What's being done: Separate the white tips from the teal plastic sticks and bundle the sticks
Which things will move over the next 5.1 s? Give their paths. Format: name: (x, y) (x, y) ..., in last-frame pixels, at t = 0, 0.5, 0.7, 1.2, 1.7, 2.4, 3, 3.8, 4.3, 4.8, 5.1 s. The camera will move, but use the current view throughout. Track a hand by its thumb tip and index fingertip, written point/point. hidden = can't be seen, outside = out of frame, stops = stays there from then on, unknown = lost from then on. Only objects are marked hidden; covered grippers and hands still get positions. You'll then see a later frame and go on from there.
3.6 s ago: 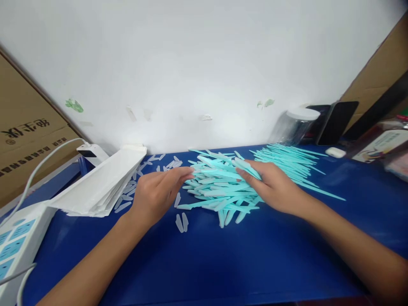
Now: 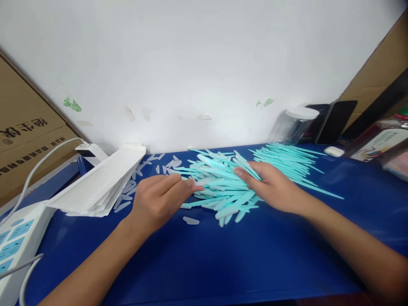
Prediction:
bunch of teal plastic sticks: (227, 175) (223, 182) (223, 182) (226, 173) (223, 178) (222, 184) (224, 192) (223, 173) (218, 175) hidden hidden
left hand: (198, 187)/(194, 187) (202, 194)/(200, 206) (204, 197)/(202, 208) (197, 178)/(192, 181) (211, 187)/(206, 197) (193, 171)/(190, 191) (200, 188)/(197, 190) (182, 166)/(186, 180) (185, 164)/(188, 185) (197, 230)/(192, 222) (181, 187)/(170, 198)
right hand: (231, 171)/(249, 182) (227, 180)/(246, 192) (226, 184)/(244, 195) (233, 168)/(252, 180) (230, 179)/(233, 186) (228, 189)/(231, 195) (226, 198)/(230, 205) (228, 168)/(234, 172) (223, 182)/(225, 167) (239, 158)/(239, 168) (253, 146)/(250, 157)

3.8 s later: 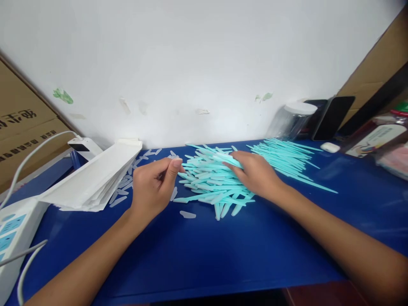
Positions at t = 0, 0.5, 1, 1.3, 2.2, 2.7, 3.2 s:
left hand: (179, 160)/(183, 175) (181, 158)/(185, 180) (194, 224)/(188, 216) (177, 181)/(166, 192) (170, 190)/(162, 192) (169, 191)/(162, 198) (169, 174)/(161, 182)
right hand: (226, 163)/(231, 168) (220, 178)/(222, 162) (237, 154)/(237, 163) (250, 142)/(248, 153) (276, 144)/(280, 145) (274, 164)/(281, 155) (269, 162)/(284, 163)

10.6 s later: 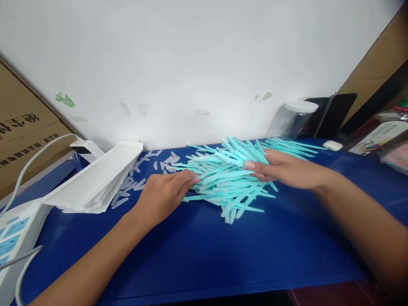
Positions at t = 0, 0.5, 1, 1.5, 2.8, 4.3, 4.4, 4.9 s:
bunch of teal plastic sticks: (242, 161) (241, 159) (237, 160) (228, 165) (237, 159) (234, 161) (235, 161) (229, 168)
left hand: (195, 180)/(192, 180) (188, 175)/(193, 170) (185, 178)/(195, 173) (200, 180)/(199, 175) (167, 161)/(170, 160) (192, 165)/(195, 170) (187, 160)/(192, 169) (186, 163)/(189, 153)
right hand: (244, 171)/(265, 171) (242, 166)/(265, 173) (236, 168)/(260, 176) (228, 172)/(242, 179) (232, 165)/(254, 167) (230, 167)/(252, 172) (231, 167)/(252, 170) (226, 175)/(246, 182)

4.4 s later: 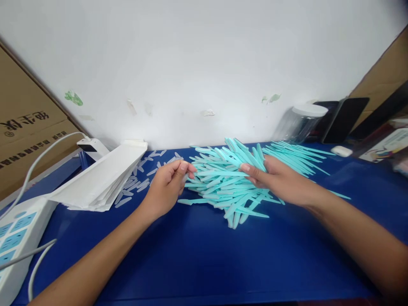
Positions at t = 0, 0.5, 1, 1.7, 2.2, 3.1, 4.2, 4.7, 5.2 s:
bunch of teal plastic sticks: (241, 164) (235, 172) (231, 185) (234, 182) (238, 170) (243, 163) (237, 188) (232, 202) (236, 181)
left hand: (192, 162)/(197, 171) (191, 165)/(195, 154) (196, 173)/(197, 161) (194, 167)/(188, 164) (186, 165)/(187, 165) (195, 164)/(196, 170) (202, 202)/(177, 211) (212, 223)/(181, 226) (193, 173)/(175, 186)
right hand: (238, 171)/(258, 175) (233, 179)/(252, 187) (229, 197)/(243, 200) (235, 193)/(249, 195) (238, 175)/(241, 172) (242, 168)/(255, 175) (241, 200)/(235, 192) (238, 212)/(224, 195) (237, 190)/(244, 193)

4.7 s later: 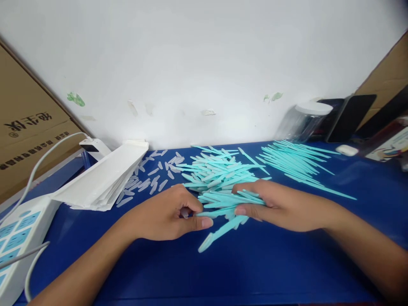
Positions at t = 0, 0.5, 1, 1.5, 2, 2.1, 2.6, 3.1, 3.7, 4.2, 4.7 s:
bunch of teal plastic sticks: (233, 202) (237, 182) (239, 174) (237, 175) (238, 175) (237, 178) (236, 186) (234, 189) (235, 180) (241, 188) (249, 198)
left hand: (213, 224)/(181, 227) (194, 174)/(175, 186) (194, 173)/(197, 180) (199, 172)/(197, 177) (193, 172)/(192, 185) (196, 176)/(195, 184) (205, 186)/(200, 191) (210, 186)/(205, 194) (195, 170)/(195, 174) (195, 187)/(199, 184) (195, 212)/(215, 199)
right hand: (238, 213)/(225, 195) (238, 191)/(245, 193) (240, 182)/(252, 186) (239, 183)/(252, 187) (239, 185)/(253, 188) (239, 187)/(251, 190) (238, 197)/(240, 198) (234, 200)/(240, 202) (237, 191)/(245, 192) (248, 203)/(252, 201) (261, 214)/(266, 221)

